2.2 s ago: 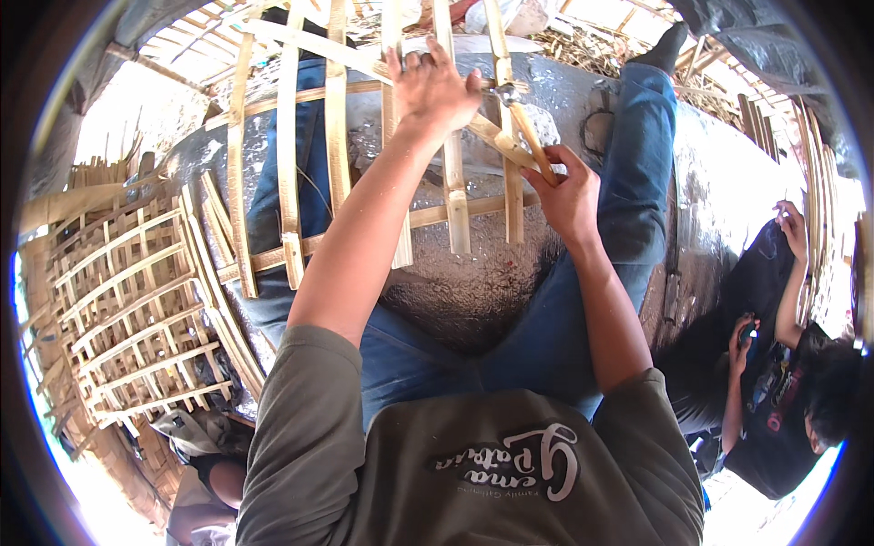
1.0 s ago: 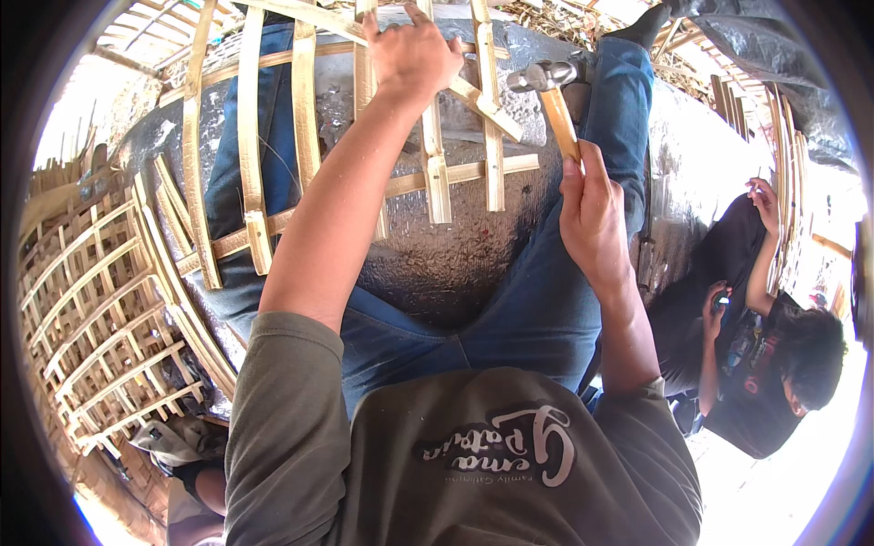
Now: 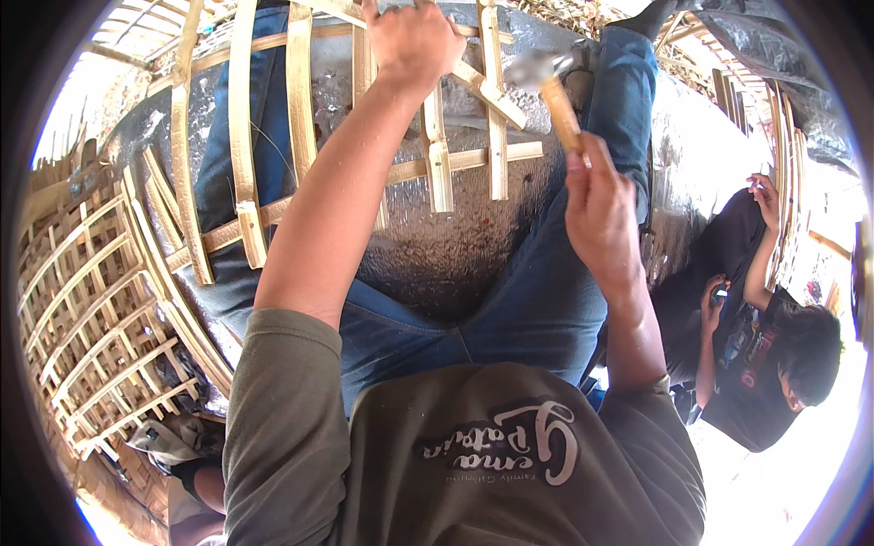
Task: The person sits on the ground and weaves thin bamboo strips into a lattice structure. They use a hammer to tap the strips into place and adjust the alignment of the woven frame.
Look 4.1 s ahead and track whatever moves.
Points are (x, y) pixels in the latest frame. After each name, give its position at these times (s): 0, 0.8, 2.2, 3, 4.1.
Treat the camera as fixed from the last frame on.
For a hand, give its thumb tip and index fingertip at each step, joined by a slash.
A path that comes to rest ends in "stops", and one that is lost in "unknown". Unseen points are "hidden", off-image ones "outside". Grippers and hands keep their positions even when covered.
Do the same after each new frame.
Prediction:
hammer with wooden handle: (565, 126) (625, 133) (547, 163) (627, 149) (648, 227)
bamboo lattice frame with diagonal strip: (341, 79) (339, 92) (340, 86) (327, 90) (342, 74)
left hand: (456, 29)/(430, 40) (447, 29)/(432, 40) (448, 30)/(434, 44) (431, 33)/(421, 48) (452, 26)/(433, 43)
right hand: (577, 156)/(580, 141) (588, 151)/(585, 144) (564, 163)/(563, 160) (607, 155)/(601, 139) (651, 225)/(634, 199)

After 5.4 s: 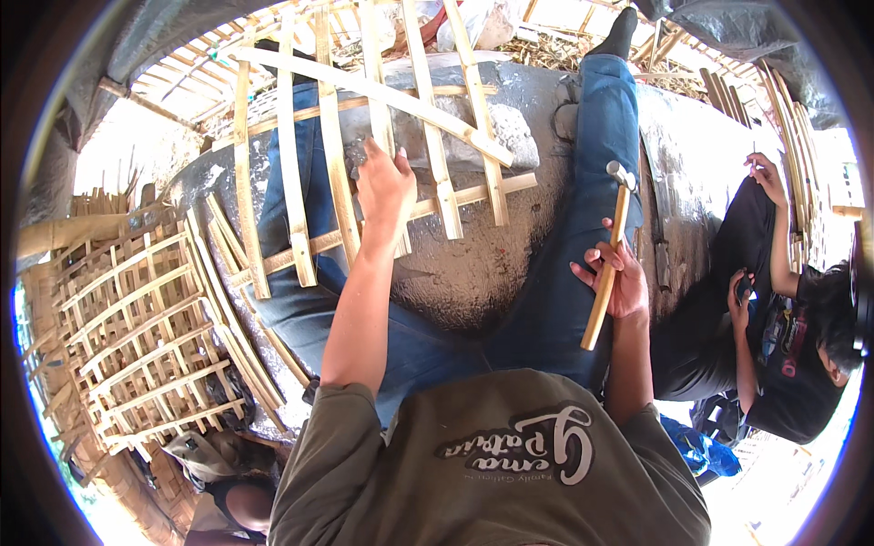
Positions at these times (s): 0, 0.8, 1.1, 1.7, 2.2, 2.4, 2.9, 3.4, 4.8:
hammer with wooden handle: (613, 246) (593, 241) (558, 264) (494, 307) (498, 290) (498, 289) (493, 279) (487, 275) (478, 286)
right hand: (624, 239)/(605, 219) (619, 232)/(600, 217) (591, 249)/(571, 233) (504, 284)/(494, 295) (493, 282)/(489, 278) (489, 288)/(485, 278) (479, 267)/(478, 260) (475, 276)/(472, 263) (467, 293)/(467, 281)

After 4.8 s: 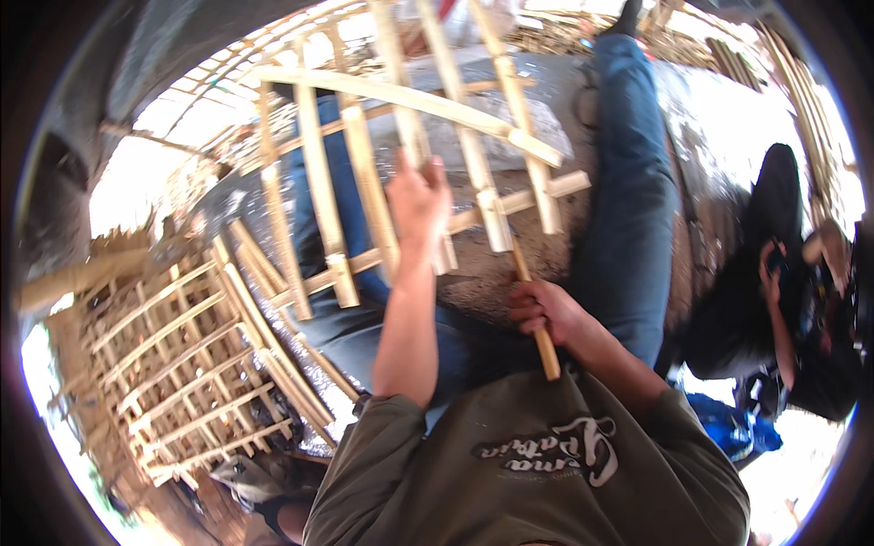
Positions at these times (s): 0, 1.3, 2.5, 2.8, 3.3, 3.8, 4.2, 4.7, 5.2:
hammer with wooden handle: (529, 289) (672, 256) hidden hidden (724, 402) stops
bamboo lattice frame with diagonal strip: (382, 126) (368, 40) (487, 138) (484, 155) (503, 177) (501, 184) (501, 227) (522, 315) (520, 352)
left hand: (437, 158)/(409, 154) (420, 140)/(389, 107) (513, 282)/(484, 239) (516, 293)/(491, 251) (520, 303)/(492, 266) (526, 310)/(497, 270) (463, 376)/(422, 319) unknown
right hand: (513, 295)/(512, 282) (668, 274)/(670, 258) (401, 37)/outside (364, 27)/outside unknown

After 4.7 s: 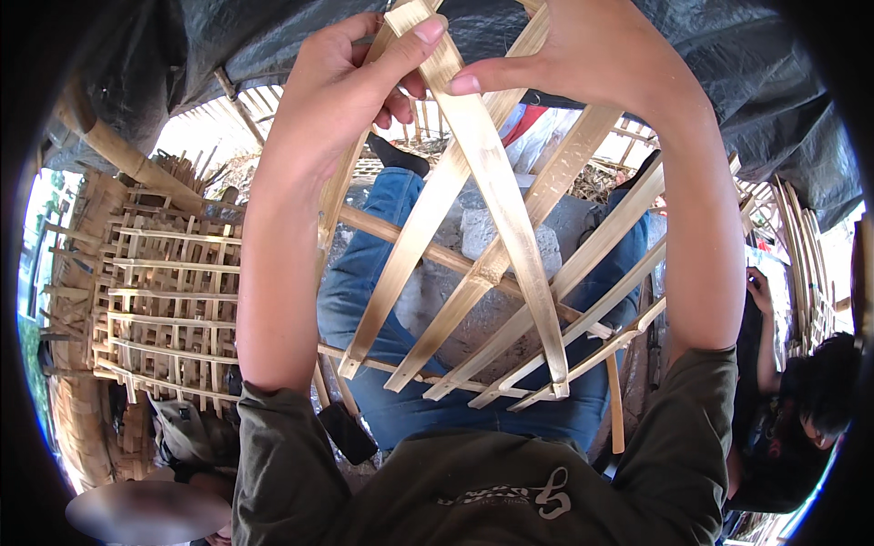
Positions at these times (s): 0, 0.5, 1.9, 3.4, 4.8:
bamboo lattice frame with diagonal strip: (498, 266) (496, 263) (491, 266) (490, 264) (465, 254)
left hand: (432, 26)/(421, 48) (436, 29)/(423, 47) (443, 52)/(411, 67) (431, 52)/(403, 58) (347, 63)/(332, 78)
right hand: (461, 98)/outside (461, 114)/outside (456, 115)/outside (597, 82)/outside (582, 304)/(591, 283)

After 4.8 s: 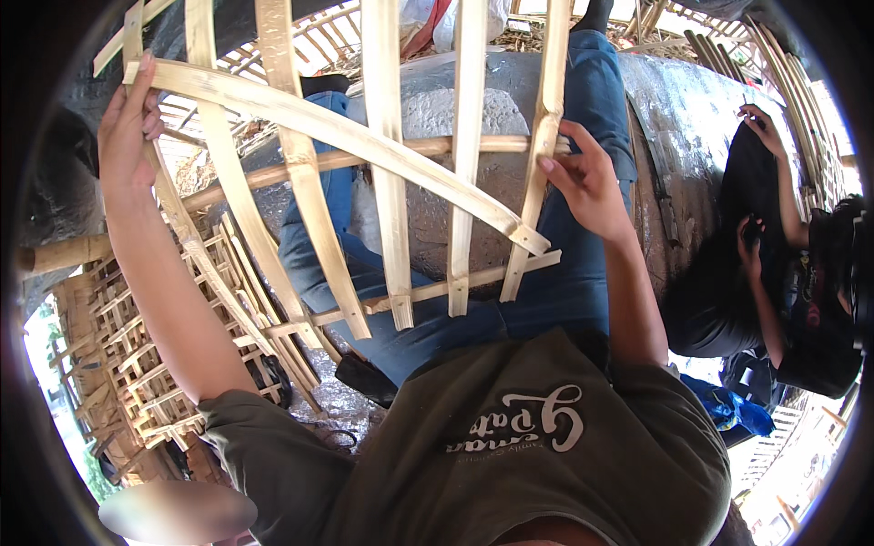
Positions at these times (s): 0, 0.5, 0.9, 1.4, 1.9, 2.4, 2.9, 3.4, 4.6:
bamboo lattice frame with diagonal strip: (348, 157) (322, 136) (371, 132) (389, 133) (389, 98) (414, 74) (450, 102) (457, 113) (452, 104)
left hand: (148, 65)/(150, 83) (159, 85)/(159, 101) (251, 76)/(248, 89) (286, 65)/(283, 78) (271, 21)/(263, 38) (265, 27)/(268, 44) (321, 121)/(337, 135) (346, 146)/(355, 153) (372, 186)/(367, 188)
right hand: (537, 158)/(541, 131) (485, 116)/(488, 88) (492, 108)/(499, 92) (508, 109)/(522, 93) (509, 99)/(529, 74) outside outside (492, 9)/outside (426, 155)/(419, 111)

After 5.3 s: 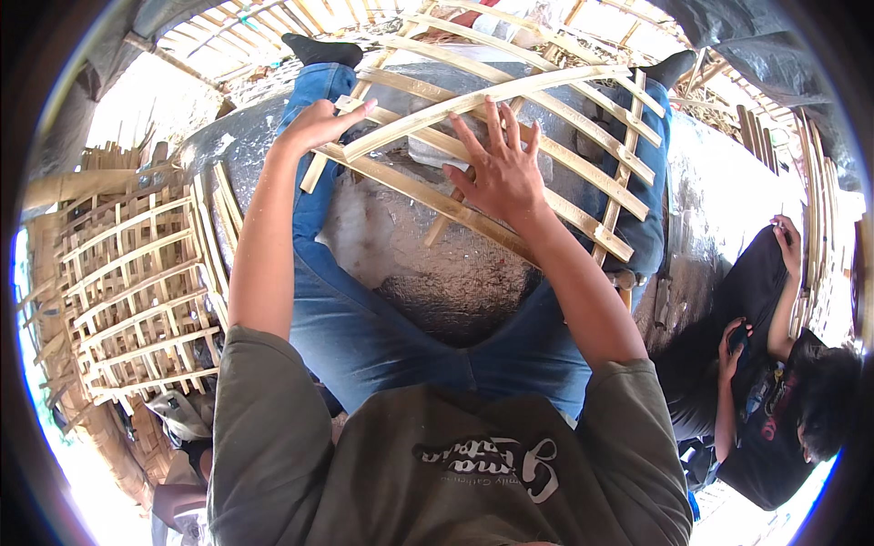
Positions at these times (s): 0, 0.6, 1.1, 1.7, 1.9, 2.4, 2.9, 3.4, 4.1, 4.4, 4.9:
bamboo lattice frame with diagonal strip: (492, 120) (499, 117) (496, 132) (500, 104) (505, 92) (500, 97) (515, 101) (516, 105) (507, 100) stops
left hand: (371, 108)/(328, 124) (372, 144)/(345, 119) (355, 143)/(336, 125) (354, 133)/(329, 120) (358, 139)/(336, 134) (400, 168)/(339, 170) (435, 171)/(374, 175) (431, 172)/(371, 176) (420, 172)/(363, 169) (418, 168)/(366, 166) (413, 166)/(363, 166)
right hand: (446, 167)/(451, 114) (458, 158)/(477, 106) (600, 193)/(642, 193) (623, 179)/(649, 162) (635, 149)/(654, 127) (623, 112)/(631, 91) (635, 114)/(644, 95) (627, 111)/(643, 89) (669, 303)/(686, 284) (656, 309)/(664, 307) (699, 238)/(699, 233)

